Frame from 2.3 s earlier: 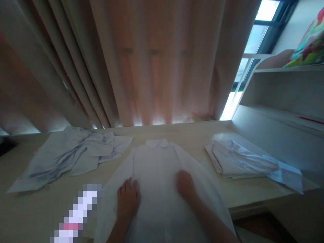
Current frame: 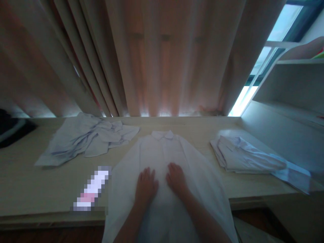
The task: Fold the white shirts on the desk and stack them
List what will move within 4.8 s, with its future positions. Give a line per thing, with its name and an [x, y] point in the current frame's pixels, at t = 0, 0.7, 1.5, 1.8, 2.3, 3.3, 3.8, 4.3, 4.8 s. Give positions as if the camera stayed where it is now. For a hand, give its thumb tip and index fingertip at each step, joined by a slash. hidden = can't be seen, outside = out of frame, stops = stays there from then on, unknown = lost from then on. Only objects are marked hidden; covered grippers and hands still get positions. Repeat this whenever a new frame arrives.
white long-sleeved collared shirt: [162, 180] [162, 180] [162, 180] [162, 180] [162, 180] [162, 180] [162, 180] [164, 170] [166, 169]
left hand: [155, 181]/[154, 171] [154, 180]/[153, 171] [150, 172]/[149, 164] [147, 171]/[144, 164] [146, 170]/[144, 164] [145, 171]/[144, 164] [153, 162]/[154, 160] [163, 160]/[164, 163] [165, 163]/[166, 165]
right hand: [168, 174]/[168, 166] [167, 173]/[168, 166] [174, 166]/[174, 163] [182, 155]/[179, 153] [180, 151]/[180, 152] [177, 154]/[176, 151] [168, 162]/[168, 162] [167, 163]/[168, 165] [168, 162]/[169, 165]

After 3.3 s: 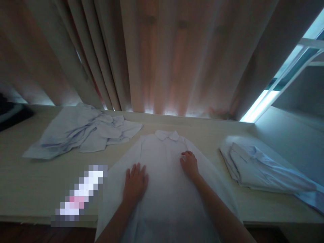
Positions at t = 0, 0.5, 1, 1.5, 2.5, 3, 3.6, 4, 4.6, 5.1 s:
left hand: [146, 175]/[145, 167] [156, 166]/[156, 163] [166, 164]/[167, 168] [169, 169]/[170, 171] [169, 168]/[168, 172] [169, 168]/[169, 171] [168, 167]/[169, 170] stops
right hand: [183, 159]/[181, 156] [172, 167]/[172, 167] [171, 168]/[172, 171] [172, 168]/[172, 171] [173, 167]/[173, 170] [173, 168]/[172, 171] [172, 168]/[170, 167] stops

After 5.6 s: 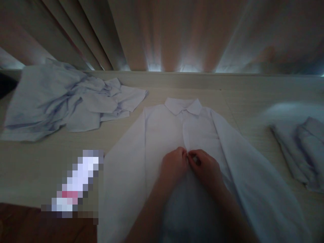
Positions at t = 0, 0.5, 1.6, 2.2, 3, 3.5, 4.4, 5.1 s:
left hand: [185, 153]/[186, 157] [185, 154]/[184, 158] [184, 153]/[185, 157] [185, 154]/[186, 156] [184, 153]/[184, 148] [176, 150]/[177, 145] [178, 151]/[179, 148] [178, 152]/[180, 148]
right hand: [191, 157]/[189, 155] [193, 155]/[191, 156] [191, 156]/[189, 156] [191, 157]/[190, 156] [197, 154]/[194, 151] [200, 154]/[195, 148] [191, 157]/[192, 149] [194, 157]/[189, 152]

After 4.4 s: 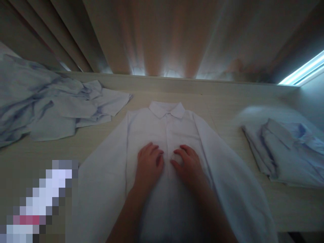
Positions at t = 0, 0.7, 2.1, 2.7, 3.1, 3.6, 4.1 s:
left hand: [160, 155]/[162, 152] [160, 156]/[162, 152] [162, 157]/[163, 154] [162, 156]/[159, 147] [161, 156]/[159, 145] [165, 159]/[162, 147] [164, 158]/[162, 147]
right hand: [173, 160]/[175, 152] [176, 160]/[171, 155] [179, 159]/[173, 150] [177, 159]/[172, 151] [180, 158]/[173, 151] [181, 158]/[174, 150] [178, 159]/[173, 151]

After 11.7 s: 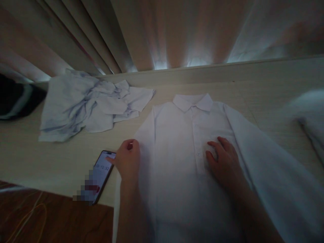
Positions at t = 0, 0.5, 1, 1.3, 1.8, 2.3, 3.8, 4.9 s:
left hand: [134, 142]/[136, 142] [131, 144]/[133, 144] [159, 141]/[157, 137] [188, 150]/[184, 139] [185, 148]/[178, 138] [182, 147]/[173, 137] [183, 150]/[178, 139] [192, 154]/[190, 142]
right hand: [209, 151]/[209, 143] [208, 151]/[209, 143] [206, 153]/[205, 144] [197, 157]/[198, 146] [208, 154]/[211, 140] [209, 153]/[212, 138] [217, 150]/[218, 139] [202, 153]/[203, 142]

